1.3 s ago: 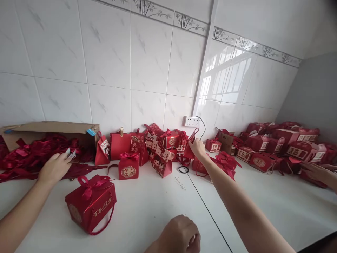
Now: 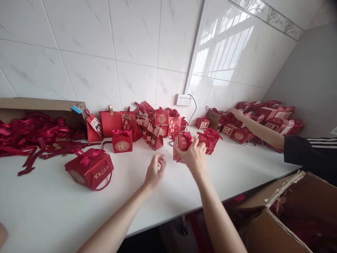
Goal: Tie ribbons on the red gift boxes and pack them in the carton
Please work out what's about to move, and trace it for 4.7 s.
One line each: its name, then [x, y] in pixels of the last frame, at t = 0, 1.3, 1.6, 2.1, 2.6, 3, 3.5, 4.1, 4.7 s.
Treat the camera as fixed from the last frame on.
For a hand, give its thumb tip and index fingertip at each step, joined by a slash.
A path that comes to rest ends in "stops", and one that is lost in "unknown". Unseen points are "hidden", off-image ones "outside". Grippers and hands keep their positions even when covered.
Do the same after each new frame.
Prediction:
red gift box with cream double-happiness label: [182, 147] [160, 216] [159, 213] [158, 207] [160, 207] [160, 207] [161, 213] [161, 212] [161, 210]
left hand: [165, 160]/[164, 157] [149, 194]/[135, 210] [147, 191]/[135, 209] [149, 190]/[136, 202] [160, 197]/[159, 199] [159, 195]/[159, 198] [160, 197]/[160, 197] [148, 187]/[133, 206] [148, 191]/[136, 208]
right hand: [176, 147]/[195, 138] [170, 190]/[180, 201] [175, 191]/[182, 204] [137, 237]/[136, 220] [149, 231]/[143, 232] [146, 241]/[140, 243] [181, 203]/[193, 220] [168, 175]/[177, 188] [177, 190]/[186, 206]

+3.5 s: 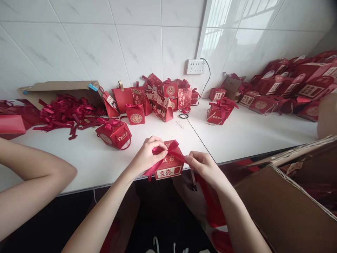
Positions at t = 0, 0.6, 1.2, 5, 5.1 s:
left hand: [167, 151]/[167, 152] [157, 144]/[147, 156] [157, 147]/[149, 158] [172, 151]/[172, 152] [172, 151]/[173, 151]
right hand: [183, 154]/[193, 166] [173, 135]/[182, 146] [181, 146]/[189, 159] unknown

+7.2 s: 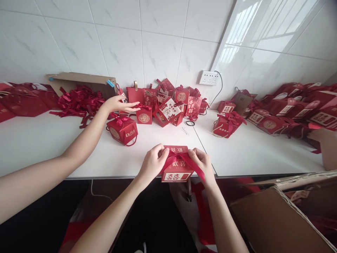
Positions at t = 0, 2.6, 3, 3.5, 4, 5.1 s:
red gift box with cream double-happiness label: [176, 164] hidden outside outside outside hidden
left hand: [168, 148]/[161, 157] [297, 216]/[300, 214] [294, 215]/[294, 212] [335, 233]/[336, 224] unknown

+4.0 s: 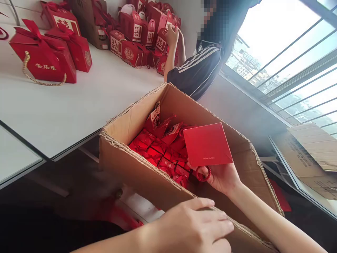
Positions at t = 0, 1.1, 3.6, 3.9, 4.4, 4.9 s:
left hand: [228, 246]/[223, 239] outside/[224, 250] unknown

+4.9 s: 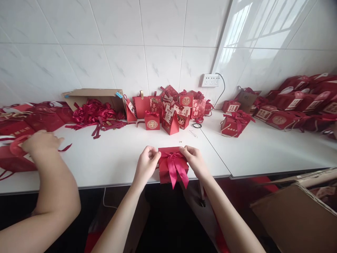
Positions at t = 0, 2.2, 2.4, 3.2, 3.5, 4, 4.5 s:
red hexagonal gift box with red cord handle: [172, 166] outside outside outside outside outside outside
left hand: [160, 152]/[156, 155] [311, 207]/[321, 197] [327, 213]/outside outside outside outside outside

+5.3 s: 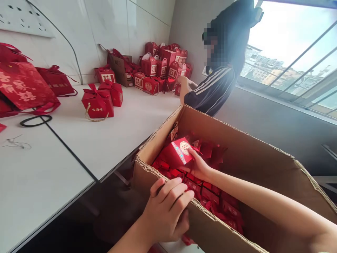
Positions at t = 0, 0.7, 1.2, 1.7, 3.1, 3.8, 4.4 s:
red hexagonal gift box with red cord handle: [176, 153] [168, 154] hidden hidden hidden hidden hidden
red gift box with gold rope handle: [97, 103] [97, 103] [97, 103] [44, 102] outside outside hidden
left hand: [188, 206]/[193, 192] [178, 207]/[181, 192] outside/[10, 230] [27, 251]/[11, 233] unknown
right hand: [185, 149]/[182, 152] [170, 162]/[173, 158] [86, 117]/[102, 105] [12, 109]/[54, 83] unknown

